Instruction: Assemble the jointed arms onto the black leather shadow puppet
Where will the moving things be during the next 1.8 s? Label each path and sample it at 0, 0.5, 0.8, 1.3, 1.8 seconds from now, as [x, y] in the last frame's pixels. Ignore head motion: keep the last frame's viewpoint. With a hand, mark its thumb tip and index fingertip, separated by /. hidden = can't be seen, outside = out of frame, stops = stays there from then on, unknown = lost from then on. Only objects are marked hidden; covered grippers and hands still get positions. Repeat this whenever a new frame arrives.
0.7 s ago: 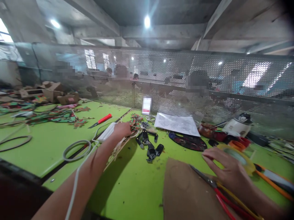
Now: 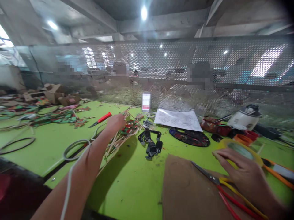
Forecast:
left hand: [124, 121]/[124, 122] [128, 133]/[131, 127] [126, 123]/[127, 122] [124, 120]/[125, 118] [127, 125]/[127, 120]

